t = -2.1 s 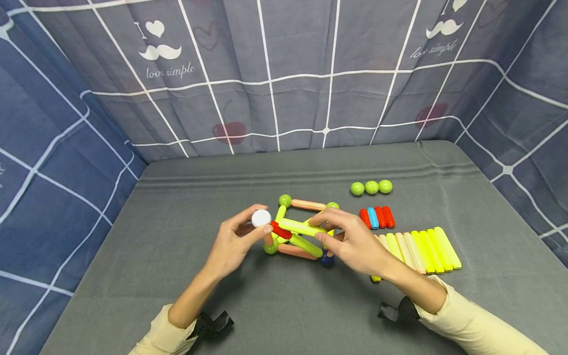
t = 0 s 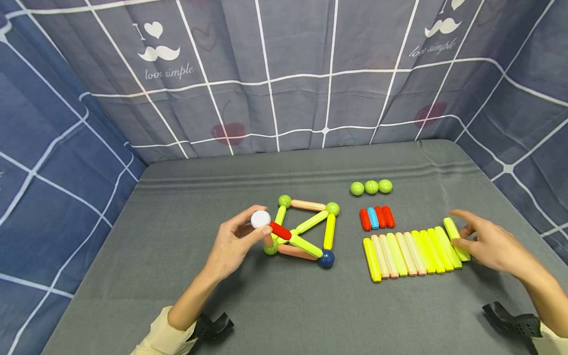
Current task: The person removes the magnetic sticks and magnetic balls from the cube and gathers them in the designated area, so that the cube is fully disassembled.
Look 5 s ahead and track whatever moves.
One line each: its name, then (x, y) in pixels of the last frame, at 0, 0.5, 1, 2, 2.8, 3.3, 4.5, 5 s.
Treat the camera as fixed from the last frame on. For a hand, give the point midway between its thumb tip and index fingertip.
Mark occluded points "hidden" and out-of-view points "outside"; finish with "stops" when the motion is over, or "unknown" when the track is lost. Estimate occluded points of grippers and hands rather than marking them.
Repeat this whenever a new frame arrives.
long light green magnetic stick: (306, 246) (306, 246) (306, 246) (306, 246) (307, 244) (306, 238) (319, 227) (356, 230)
dark blue magnetic ball: (327, 259) (327, 259) (327, 259) (327, 256) (326, 241) hidden (326, 247) (326, 247)
long yellow magnetic stick: (329, 233) (329, 233) (329, 233) (329, 233) (314, 218) stops
right hand: (452, 228) (452, 236) (451, 230) (318, 263) (309, 248) (304, 246) (319, 234) (350, 222)

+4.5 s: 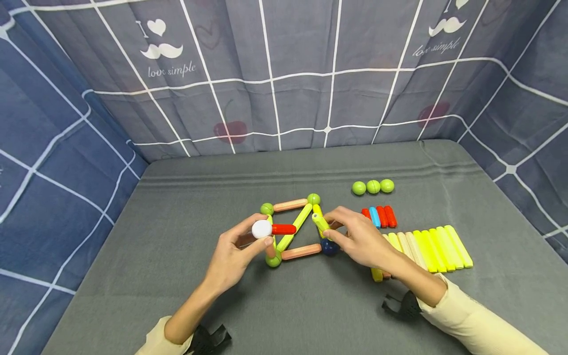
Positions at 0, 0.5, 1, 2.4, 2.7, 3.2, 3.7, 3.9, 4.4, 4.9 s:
long light green magnetic stick: (322, 226) (359, 229) (423, 232) (469, 242) stops
right hand: (321, 233) (352, 222) (415, 223) (473, 227) (437, 219) (322, 236) (290, 236) (287, 237) (280, 239) (284, 237)

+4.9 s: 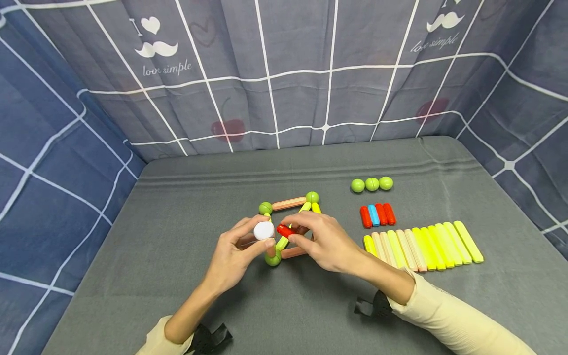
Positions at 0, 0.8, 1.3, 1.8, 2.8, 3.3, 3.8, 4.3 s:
short red magnetic stick: (286, 232) (384, 203) (398, 210) stops
white magnetic ball: (264, 231) (261, 231) (262, 230) (262, 229) (267, 232) (268, 233) (288, 215) (364, 175)
left hand: (270, 233) (268, 235) (269, 235) (267, 236) (273, 247) stops
right hand: (282, 236) (381, 203) (394, 207) (395, 206) (262, 237) (263, 238) (280, 218) (360, 174)

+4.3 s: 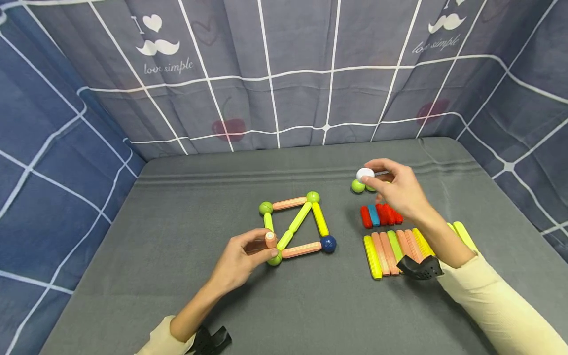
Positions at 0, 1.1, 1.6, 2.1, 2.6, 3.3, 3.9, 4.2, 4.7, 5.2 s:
white magnetic ball: (366, 176) (401, 182) stops
long peach magnetic stick: (272, 244) (272, 243) (272, 243) (274, 242) (274, 244) (285, 245) (299, 247) (299, 247) (302, 250) (331, 228)
right hand: (362, 174) (401, 179) (377, 181) (288, 230) (270, 246) (287, 241) (308, 249) (306, 250) (307, 254) (339, 233)

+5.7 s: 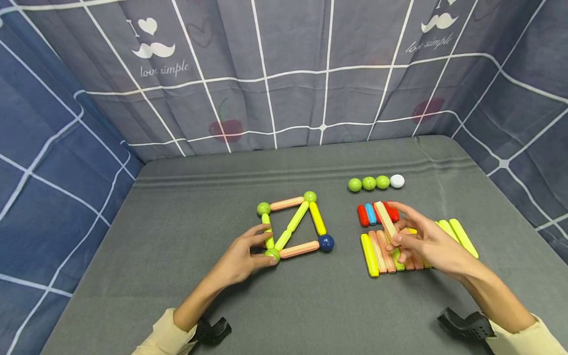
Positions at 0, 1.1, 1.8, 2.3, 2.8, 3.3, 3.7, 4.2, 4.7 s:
long peach magnetic stick: (387, 224) (472, 226) (470, 240) stops
right hand: (389, 220) (489, 221) (478, 241) (475, 238) (394, 231) (319, 249) (314, 249) (316, 249) (319, 253)

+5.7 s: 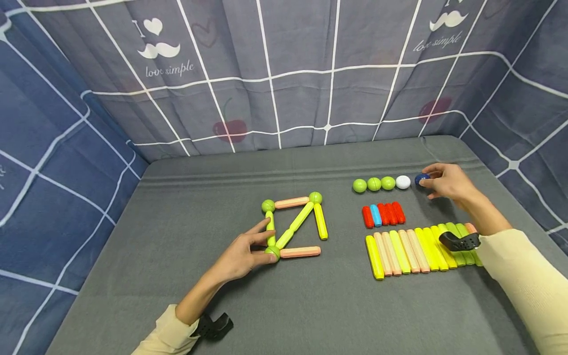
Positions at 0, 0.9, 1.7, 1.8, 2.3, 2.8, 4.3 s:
right hand: (422, 177) (396, 180) (312, 229) (312, 230) (312, 231) (322, 231) (324, 221)

